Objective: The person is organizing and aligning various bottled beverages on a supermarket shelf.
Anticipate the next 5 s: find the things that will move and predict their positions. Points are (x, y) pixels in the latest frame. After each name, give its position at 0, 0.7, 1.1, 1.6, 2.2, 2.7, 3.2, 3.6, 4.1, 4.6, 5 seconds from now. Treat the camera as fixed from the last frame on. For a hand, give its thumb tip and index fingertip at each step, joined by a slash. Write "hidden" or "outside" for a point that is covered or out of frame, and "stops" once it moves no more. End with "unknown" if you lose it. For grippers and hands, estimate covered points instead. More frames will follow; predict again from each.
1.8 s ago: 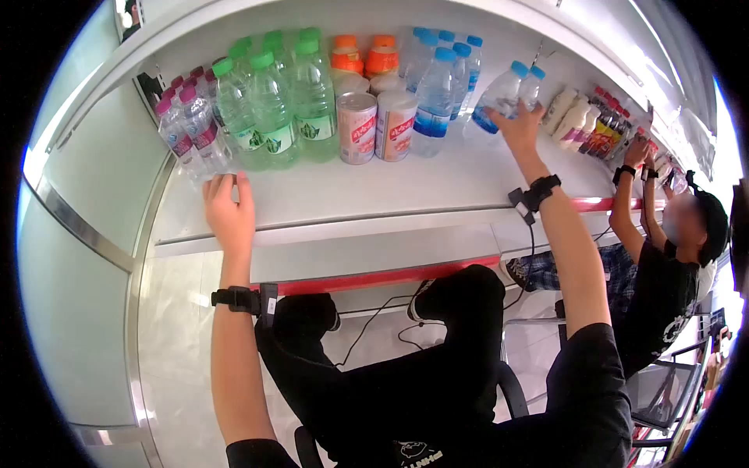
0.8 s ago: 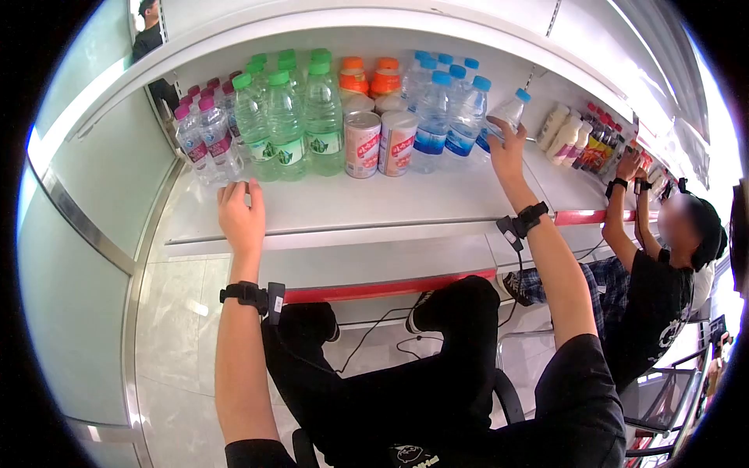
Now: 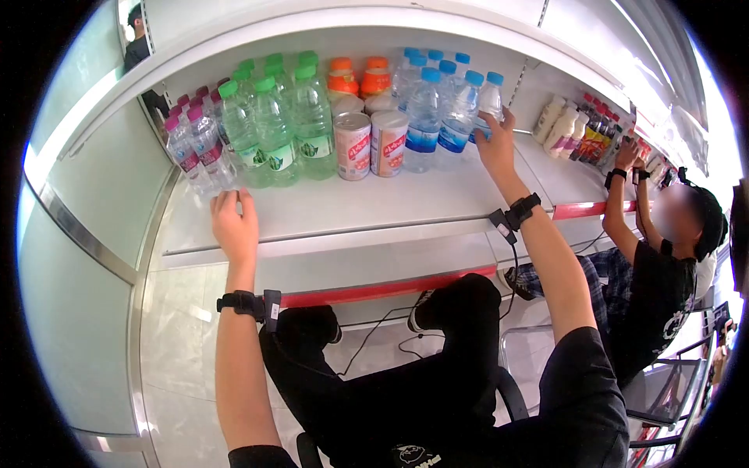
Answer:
blue-capped water bottle: (486, 110) (488, 111) (494, 101) (483, 86) (483, 84) (481, 85) (504, 111) (499, 109) (498, 101) (479, 89) (480, 87)
right hand: (477, 128)/(476, 108) (473, 133)/(502, 116) (475, 120)/(501, 111) (473, 113)/(489, 100) (466, 65)/(475, 58) (477, 70)/(488, 59) (502, 73)/(522, 73) (492, 97)/(519, 94) (484, 119)/(505, 109) (468, 116)/(488, 104) (468, 122)/(486, 105)

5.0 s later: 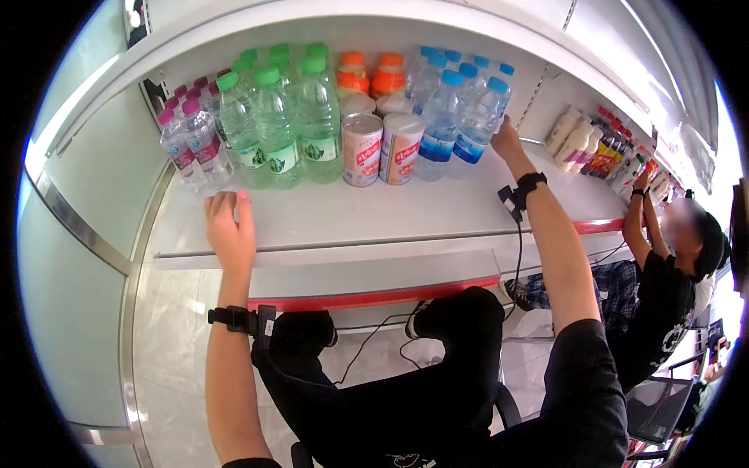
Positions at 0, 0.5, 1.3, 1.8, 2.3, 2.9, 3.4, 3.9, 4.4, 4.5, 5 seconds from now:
blue-capped water bottle: (479, 126) (479, 126) (495, 128) (491, 108) (494, 105) (499, 97) (495, 105) stops
blue-capped water bottle: (440, 128) (440, 128) (440, 128) (440, 128) (440, 128) (440, 128) (440, 128) (440, 128) (440, 128) (438, 126) (487, 139)
blue-capped water bottle: (463, 95) (463, 95) (463, 95) (463, 95) (463, 95) (463, 95) (465, 102) (471, 107) stops
right hand: (481, 128)/(501, 112) (480, 149)/(487, 130) (477, 162)/(494, 149) (475, 140)/(495, 128) (470, 128)/(487, 112) (465, 106)/(488, 89) (460, 109)/(483, 77) (473, 113)/(494, 94) (440, 140)/(457, 128) (419, 154)/(450, 133) (475, 169)/(496, 151)

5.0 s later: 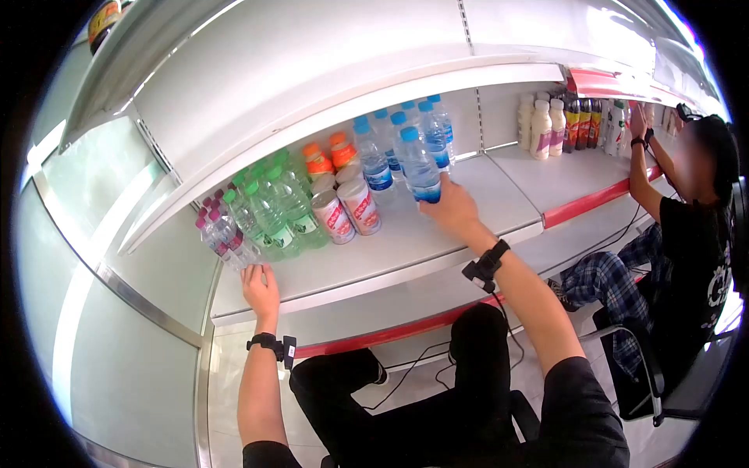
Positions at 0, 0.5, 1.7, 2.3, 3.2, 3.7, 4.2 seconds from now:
blue-capped water bottle: (420, 172) (484, 134) (416, 137) stops
blue-capped water bottle: (403, 145) (403, 145) (406, 155) (436, 159) (476, 136) (475, 137) (469, 134)
right hand: (421, 201)/(441, 177) (478, 157)/(497, 145) (401, 174)/(424, 163) (434, 181)/(450, 166) (466, 155)/(490, 144) (465, 152)/(491, 134) (426, 154)/(446, 133)

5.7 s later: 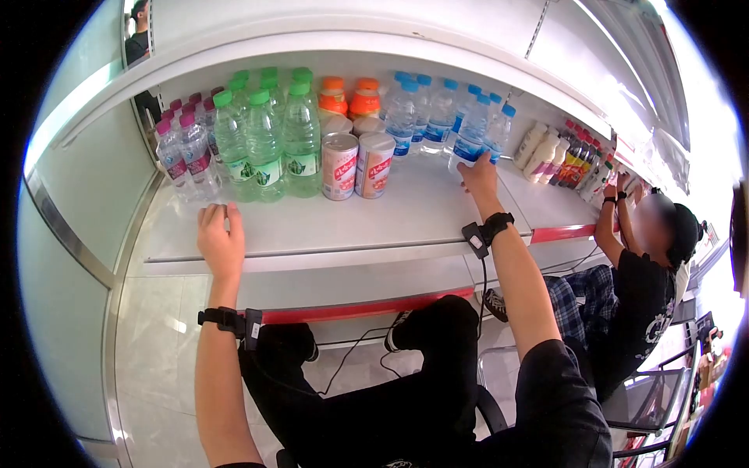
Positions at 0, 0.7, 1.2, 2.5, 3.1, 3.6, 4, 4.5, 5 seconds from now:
blue-capped water bottle: (400, 124) (400, 124) (410, 124) (446, 131) (433, 127) (434, 128) (429, 129) (443, 138) (445, 134)
right hand: (458, 160)/(478, 159) (433, 139)/(459, 129) (399, 128)/(431, 112) (453, 134)/(448, 106) (436, 131)/(430, 115) (435, 118)/(454, 107) (427, 105)/(451, 88) (439, 100)/(468, 102) (448, 92)/(469, 103)

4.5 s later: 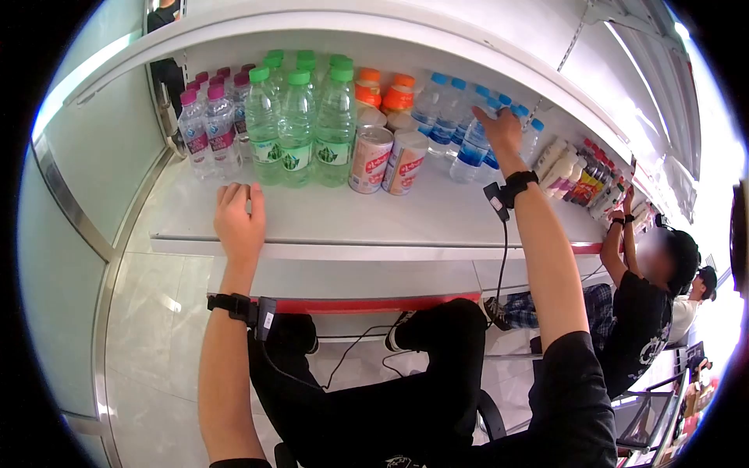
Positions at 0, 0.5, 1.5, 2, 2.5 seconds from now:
blue-capped water bottle: (427, 108) (427, 108) (426, 106) (439, 117) (450, 128)
right hand: (472, 106)/(498, 111) (481, 99)/(499, 112) (427, 82)/(438, 69) (450, 90)/(459, 84) (463, 88)/(470, 83)

